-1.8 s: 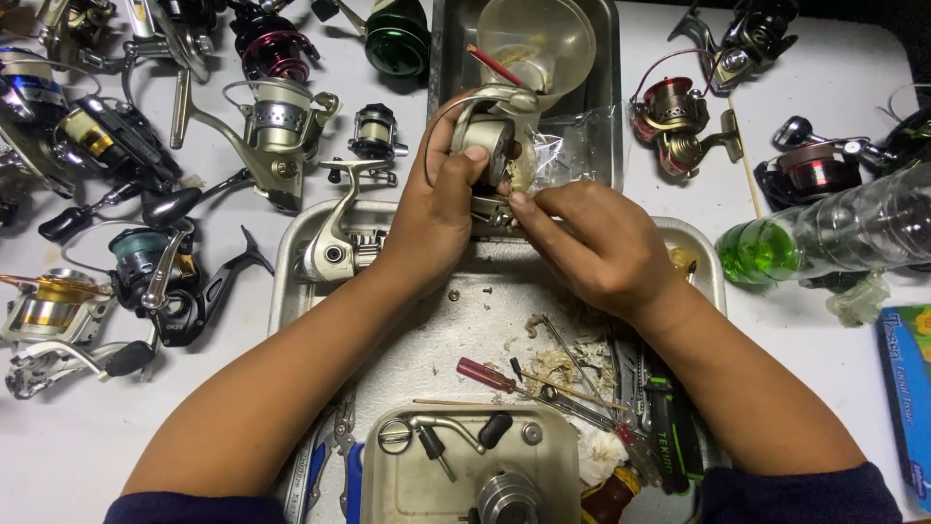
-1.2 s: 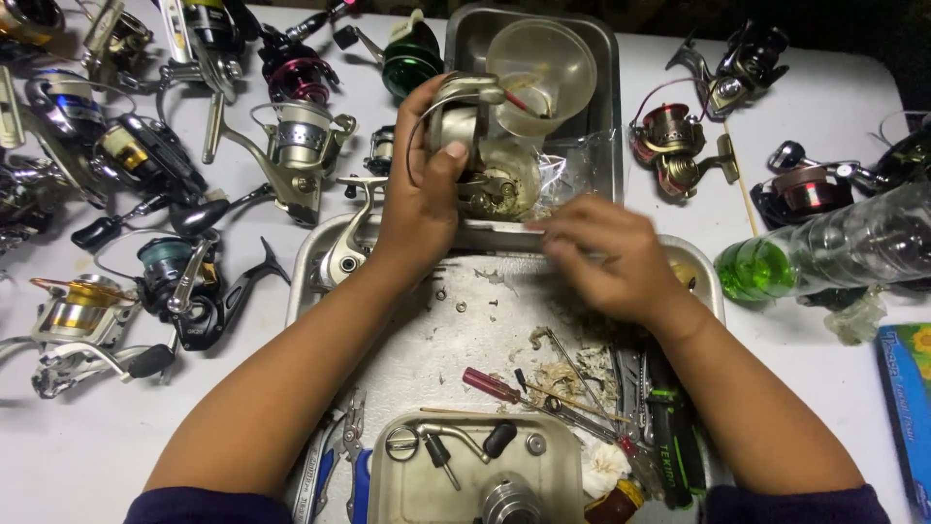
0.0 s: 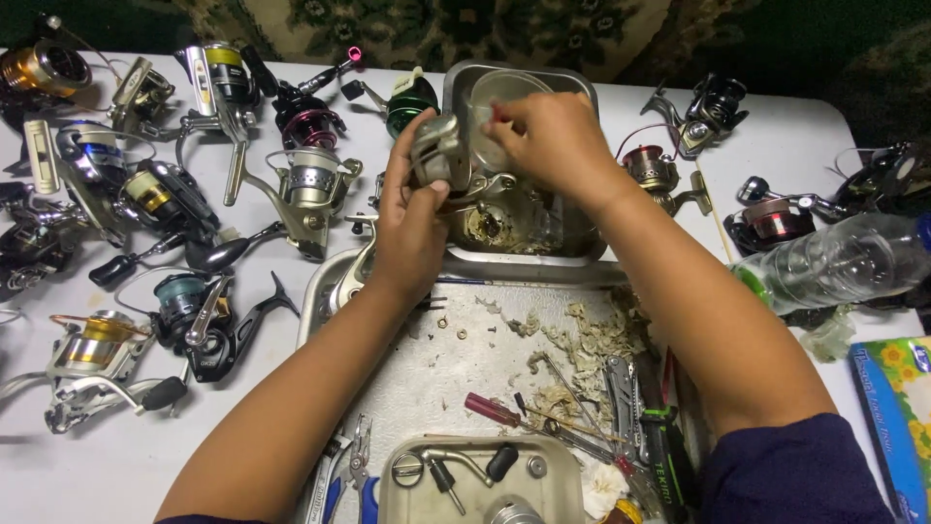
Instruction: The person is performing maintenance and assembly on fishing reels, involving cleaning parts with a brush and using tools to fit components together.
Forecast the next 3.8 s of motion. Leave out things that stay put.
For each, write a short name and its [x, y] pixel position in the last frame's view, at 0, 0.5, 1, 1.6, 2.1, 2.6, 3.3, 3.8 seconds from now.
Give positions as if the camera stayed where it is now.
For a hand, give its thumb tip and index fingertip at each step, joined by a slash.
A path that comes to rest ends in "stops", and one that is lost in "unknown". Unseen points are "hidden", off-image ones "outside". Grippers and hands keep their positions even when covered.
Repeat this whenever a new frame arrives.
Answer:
silver reel rotor with bail wire: [442, 154] [440, 159] [447, 160] [462, 168] [463, 169] [465, 169] [474, 171] [476, 176]
small red-handled brush: [499, 115] [528, 140] [619, 169] [573, 230] [583, 229] [565, 240] [579, 219] [624, 196]
left hand: [442, 189]/[430, 120] [459, 174]/[425, 118] [469, 175]/[434, 123] [484, 185]/[450, 138] [486, 187]/[454, 137] [489, 187]/[456, 138] [498, 191]/[456, 133] [493, 207]/[467, 141]
right hand: [486, 127]/[490, 120] [517, 142]/[515, 140] [621, 163]/[613, 164] [555, 230]/[558, 224] [568, 225]/[570, 223] [550, 237]/[552, 234] [565, 220]/[568, 215] [613, 196]/[608, 191]

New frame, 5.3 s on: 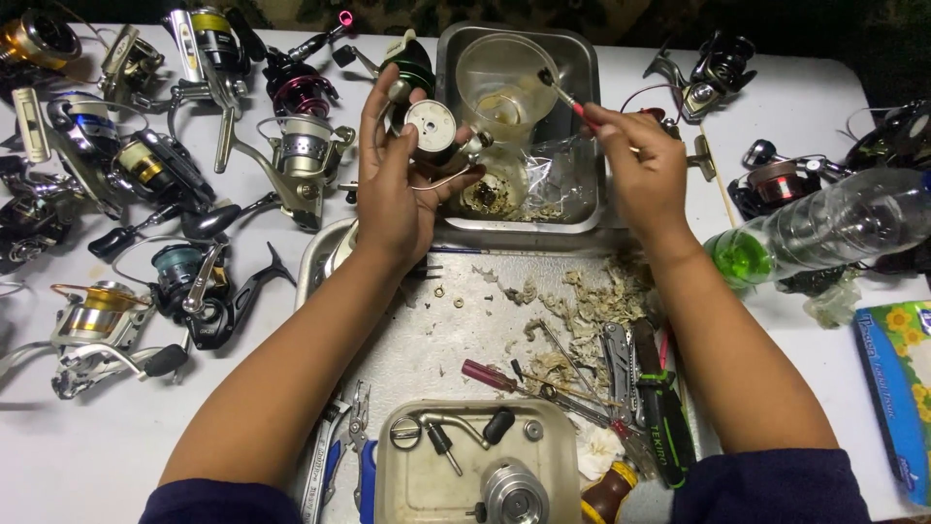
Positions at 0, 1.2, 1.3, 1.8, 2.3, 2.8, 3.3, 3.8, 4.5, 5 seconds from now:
silver reel rotor with bail wire: [431, 131] [476, 143] [480, 158] [480, 171] [480, 170] [510, 194] [520, 187] [528, 172] [493, 170] [457, 182]
small red-handled brush: [582, 112] hidden hidden [558, 191] stops
left hand: [412, 128]/[389, 73] [484, 155]/[446, 82] [484, 159]/[467, 104] [491, 167]/[483, 120] [494, 176]/[479, 120] [472, 147]/[518, 138] [480, 156]/[513, 140] [518, 193]/[499, 147] [458, 155]/[476, 132] [438, 136]/[446, 142]
right hand: [603, 126]/[588, 109] [519, 181]/[516, 167] [519, 185]/[521, 165] [538, 174]/[534, 136] [514, 204]/[516, 156] [572, 159]/[562, 124] [569, 157]/[560, 144] [586, 153]/[587, 135] [555, 170]/[546, 175] [503, 206]/[498, 205]

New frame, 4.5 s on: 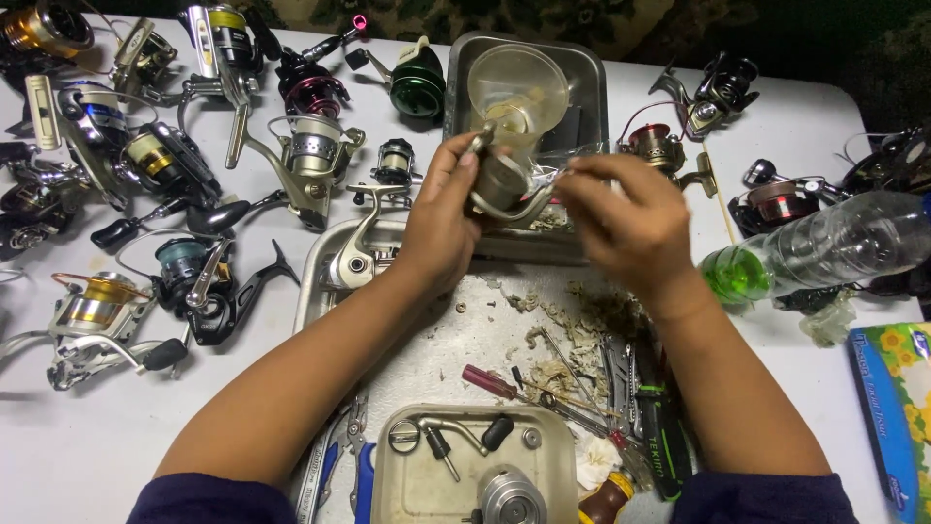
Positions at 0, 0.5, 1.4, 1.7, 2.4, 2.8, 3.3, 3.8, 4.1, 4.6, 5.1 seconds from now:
silver reel rotor with bail wire: [503, 180] [468, 191] [464, 189] [457, 192] [458, 190] [459, 193] [450, 194] [455, 198] [455, 195] [467, 196] [467, 196]
left hand: [469, 164]/[487, 143] [451, 145]/[457, 151] [435, 132]/[465, 106] [418, 127]/[463, 125] [428, 134]/[461, 132] [437, 138]/[470, 137] [424, 134]/[466, 134] [423, 132]/[460, 142] [418, 128]/[456, 136] [433, 136]/[463, 137] [430, 140]/[464, 135]
right hand: [564, 183]/[556, 187] [513, 216]/[508, 215] [516, 219]/[511, 213] [514, 211]/[505, 214] [516, 207]/[504, 205] [508, 225]/[504, 219] [503, 229]/[499, 227] [490, 245]/[493, 233] [506, 226]/[505, 216] [516, 219]/[513, 199] [525, 216]/[524, 205]

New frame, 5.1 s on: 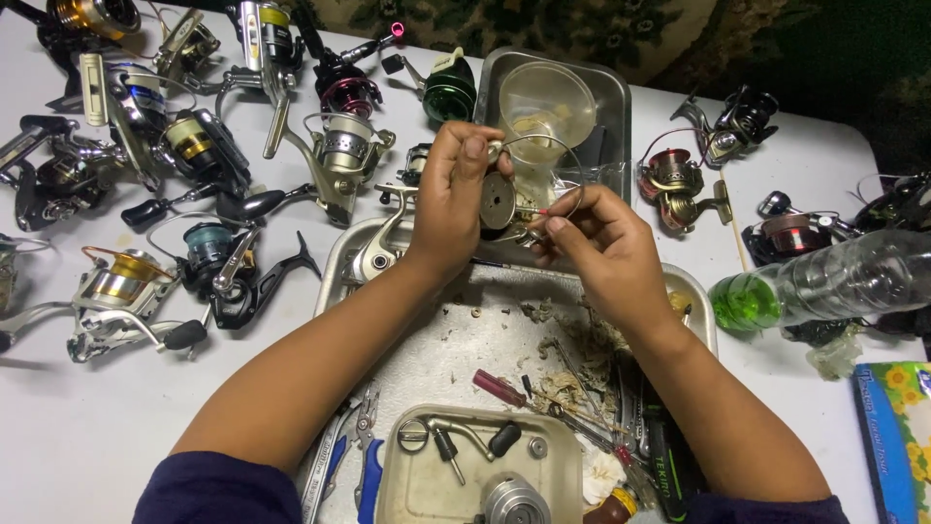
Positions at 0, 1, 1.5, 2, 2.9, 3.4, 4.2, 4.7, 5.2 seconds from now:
silver reel rotor with bail wire: [499, 199] [507, 204] [499, 203] [509, 213] [526, 220] [522, 222] [534, 234] stops
left hand: [472, 142]/[502, 140] [484, 151]/[513, 143] [468, 138]/[507, 141] [485, 151]/[523, 156] [534, 199]/[533, 165] [534, 206]/[531, 172] [536, 205]/[543, 188] [533, 191]/[553, 183] [543, 202]/[553, 173]
right hand: [552, 223]/[552, 213] [556, 231]/[556, 215] [543, 238]/[541, 216] [576, 215]/[563, 208] [600, 201]/[573, 196] [604, 209]/[575, 199] [606, 212]/[574, 209] [610, 208]/[581, 199] [611, 207]/[579, 199]

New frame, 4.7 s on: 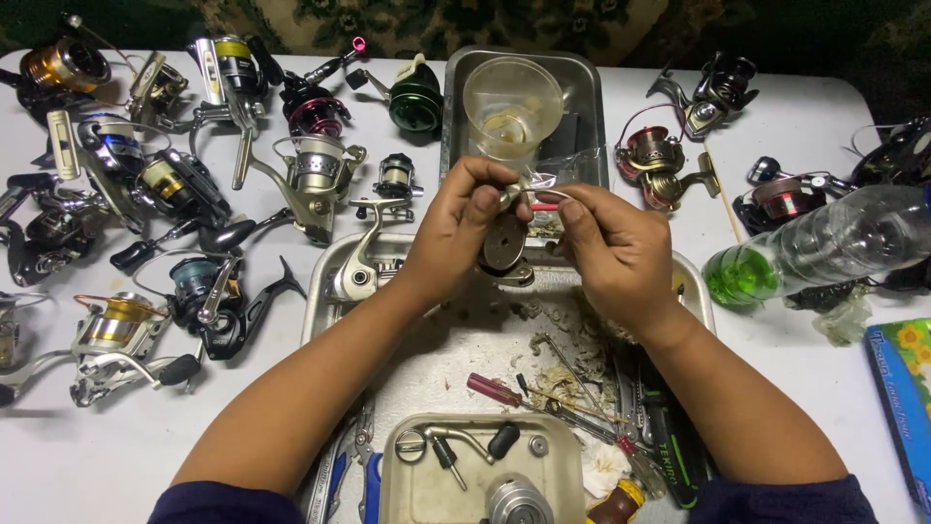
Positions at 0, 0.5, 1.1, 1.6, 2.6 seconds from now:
silver reel rotor with bail wire: [502, 234] [501, 230] [487, 203] [480, 203] [481, 184]
left hand: [488, 193]/[513, 181] [502, 201]/[514, 170] [491, 177]/[490, 155] [444, 158]/[470, 158] [482, 190]/[472, 117]
right hand: [569, 201]/[541, 194] [571, 198]/[541, 193] [529, 216]/[532, 163] [526, 209]/[519, 190] [528, 208]/[531, 185]

